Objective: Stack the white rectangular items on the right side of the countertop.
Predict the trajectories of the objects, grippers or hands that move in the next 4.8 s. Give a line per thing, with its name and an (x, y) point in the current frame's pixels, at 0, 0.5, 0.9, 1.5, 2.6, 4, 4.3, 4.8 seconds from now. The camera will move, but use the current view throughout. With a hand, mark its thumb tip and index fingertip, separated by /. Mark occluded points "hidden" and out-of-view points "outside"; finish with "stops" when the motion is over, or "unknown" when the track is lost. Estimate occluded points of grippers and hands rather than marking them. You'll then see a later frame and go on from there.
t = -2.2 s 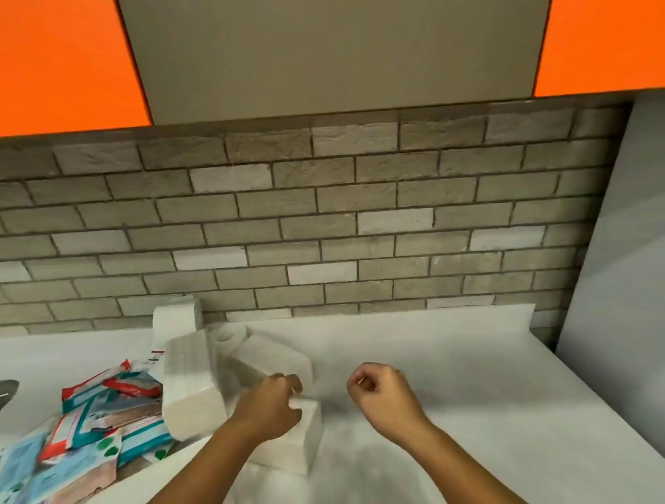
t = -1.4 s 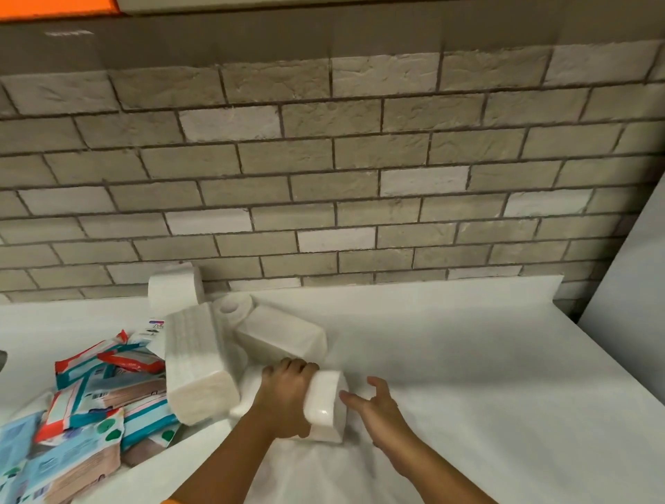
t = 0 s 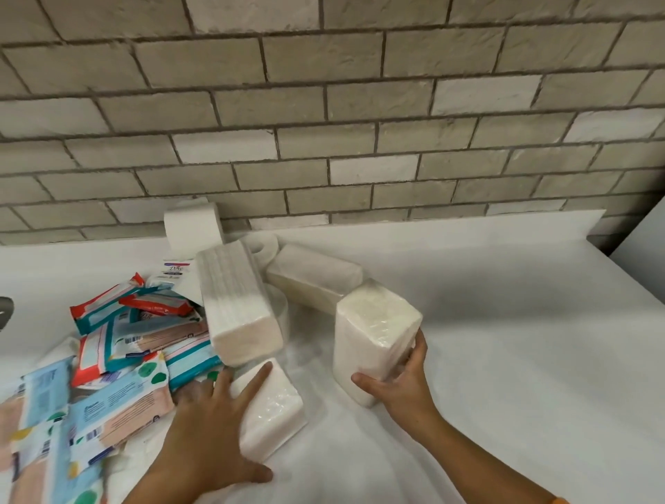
white wrapped tissue pack: (374, 343) (390, 340) (472, 326) (566, 276) (581, 240) (573, 235) stops
white wrapped tissue pack: (239, 426) (282, 432) (350, 361) (431, 312) (477, 292) (543, 327) (579, 289) (596, 271)
left hand: (284, 473)/(263, 353) (285, 463)/(278, 359) (353, 361)/(361, 361) (454, 292)/(471, 298) (538, 264)/(531, 272) (625, 291)/(597, 291) (570, 302)/(571, 304) (537, 316)/(544, 319)
right hand: (350, 384)/(402, 322) (375, 371)/(412, 332) (486, 333)/(494, 328) (607, 255)/(602, 291) (599, 234)/(604, 235) outside/(631, 290) outside/(652, 279) (649, 250)/(663, 274)

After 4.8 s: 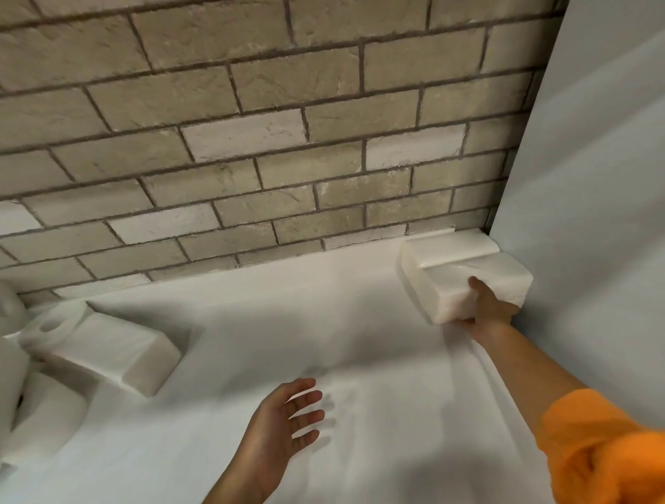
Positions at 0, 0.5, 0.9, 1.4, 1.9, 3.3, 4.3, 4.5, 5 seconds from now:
white wrapped tissue pack: (116, 351) (116, 351) (116, 351) (116, 351) (116, 351) (98, 425) (192, 435) (259, 403) (450, 236)
white wrapped tissue pack: (10, 387) (10, 387) (10, 387) (10, 387) (10, 387) (12, 437) (136, 433) (172, 408) (246, 369)
left hand: (301, 387)/(318, 387) (292, 402)/(308, 397) (283, 421)/(291, 413) (136, 450)/(137, 436) outside outside (68, 445)/(109, 413) (119, 402)/(168, 389) (209, 362)/(247, 349)
right hand: (468, 278)/(500, 297) (477, 296)/(472, 305) (404, 368)/(401, 354) (253, 399)/(248, 385) (92, 373)/(90, 364) (61, 430)/(126, 411) (233, 432)/(228, 433) (299, 380)/(290, 384) (442, 228)/(439, 241)

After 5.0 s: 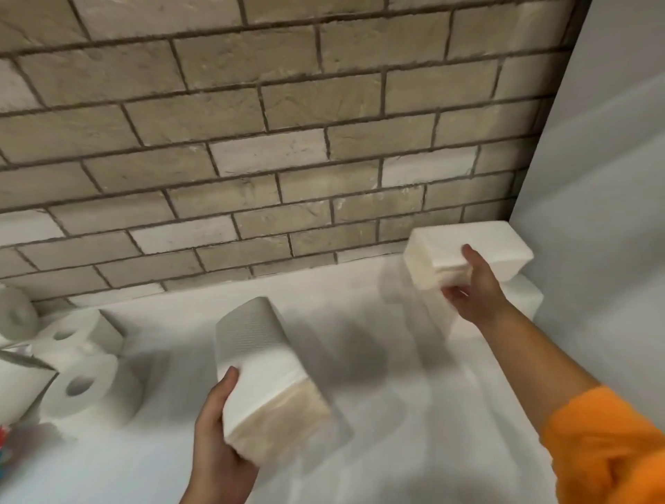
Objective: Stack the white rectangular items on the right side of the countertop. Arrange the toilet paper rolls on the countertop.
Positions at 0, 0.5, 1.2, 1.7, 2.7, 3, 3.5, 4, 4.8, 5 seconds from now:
white wrapped tissue pack: (468, 253) (466, 242) (463, 236) stops
white wrapped tissue pack: (267, 380) (279, 376) (326, 359) (378, 368) (494, 273) (492, 272) (497, 268) stops
left hand: (238, 373)/(272, 361) (257, 367)/(278, 351) (316, 352)/(312, 337) (382, 361)/(380, 340) (271, 375)/(291, 375) (271, 377)/(292, 380) (285, 397)/(300, 394) (254, 423)/(267, 422) (7, 493)/(25, 484) outside
right hand: (458, 245)/(453, 257) (463, 231)/(477, 252) (470, 280)/(467, 288) (422, 351)/(417, 335) (504, 262)/(501, 279) (499, 262)/(498, 281) (473, 319)/(470, 329) (380, 393)/(380, 397) (102, 454)/(115, 449) (54, 446)/(73, 429)

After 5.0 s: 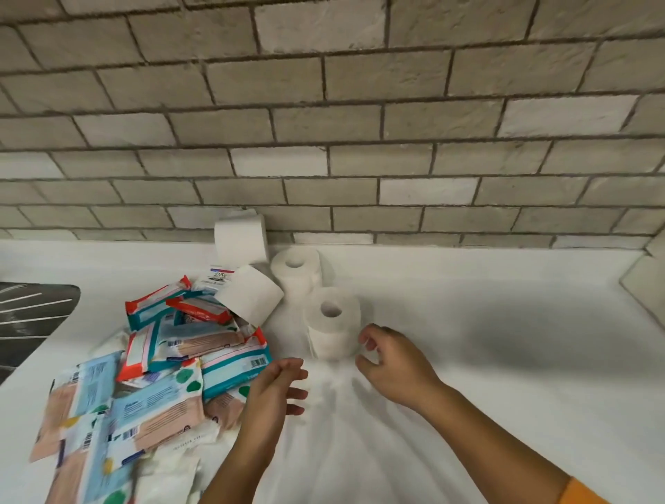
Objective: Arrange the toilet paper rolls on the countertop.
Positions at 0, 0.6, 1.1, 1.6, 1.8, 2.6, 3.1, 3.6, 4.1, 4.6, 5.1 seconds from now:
white toilet paper roll: (332, 322) (328, 320) (344, 339) (355, 345) (355, 345) (356, 349) (411, 348) (538, 332) (620, 302) (616, 282) (618, 283)
white toilet paper roll: (249, 295) (251, 292) (257, 298) (256, 301) (258, 302) (280, 303) (312, 329) (417, 329) (488, 321) (528, 296) (558, 285)
left hand: (292, 367)/(301, 363) (278, 314)/(270, 291) (274, 302)/(268, 274) (281, 304)/(272, 273) (284, 310)/(275, 278) (293, 312)/(271, 290) (322, 329)/(299, 328) (454, 328)/(417, 326) (545, 319)/(500, 311) (586, 301)/(551, 287) (618, 294)/(581, 271)
right hand: (357, 355)/(361, 344) (321, 340)/(327, 309) (343, 358)/(343, 332) (342, 368)/(350, 345) (341, 368)/(351, 346) (348, 382)/(354, 344) (409, 372)/(423, 346) (539, 347)/(556, 327) (616, 312)/(636, 292) (609, 294)/(625, 273) (620, 306)/(635, 277)

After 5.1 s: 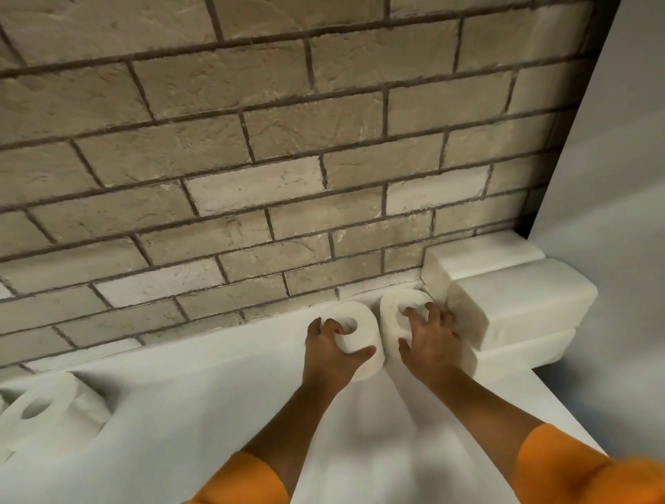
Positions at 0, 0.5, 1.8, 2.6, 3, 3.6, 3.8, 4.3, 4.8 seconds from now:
left hand: (377, 351)/(347, 331) (380, 344)/(355, 322) (65, 493)/outside outside outside outside outside outside outside
right hand: (401, 350)/(409, 316) (405, 339)/(407, 308) (142, 442)/(152, 427) outside/(13, 468) (19, 490)/(34, 474) outside outside outside (55, 460)/(27, 475)

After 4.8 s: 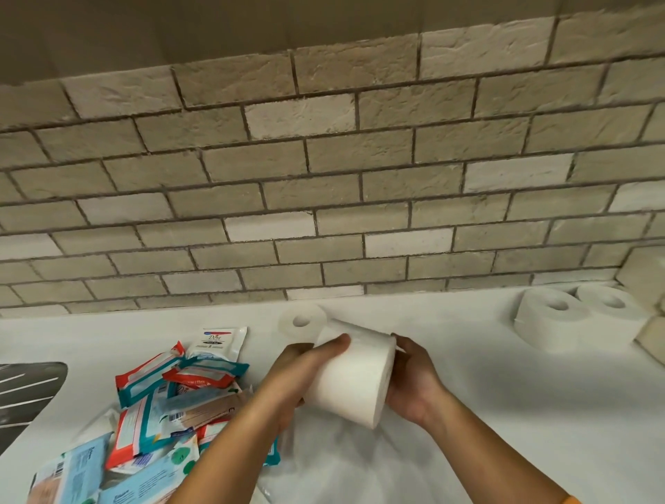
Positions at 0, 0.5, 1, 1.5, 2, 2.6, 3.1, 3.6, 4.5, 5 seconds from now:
white toilet paper roll: (351, 372) (343, 378) (344, 361) (379, 347) (398, 349) (499, 338) (595, 331) (630, 304) (572, 272) (577, 273)
small piece of toilet paper: hidden hidden hidden hidden hidden hidden hidden (562, 380) (480, 412) (461, 413)
left hand: (345, 341)/(334, 349) (331, 346)/(326, 357) (328, 320)/(331, 343) (363, 361)/(350, 337) (391, 349)/(381, 347) (479, 367)/(452, 345) (549, 362)/(529, 336) (544, 373)/(544, 360) (468, 395)/(473, 389) (446, 395)/(449, 389)
right hand: (387, 339)/(362, 347) (384, 356)/(370, 364) (350, 380)/(365, 310) (399, 317)/(381, 315) (414, 343)/(416, 322) (510, 326)/(477, 333) (594, 321)/(551, 332) (644, 290)/(606, 298) (548, 285)/(556, 255) (555, 295)/(567, 256)

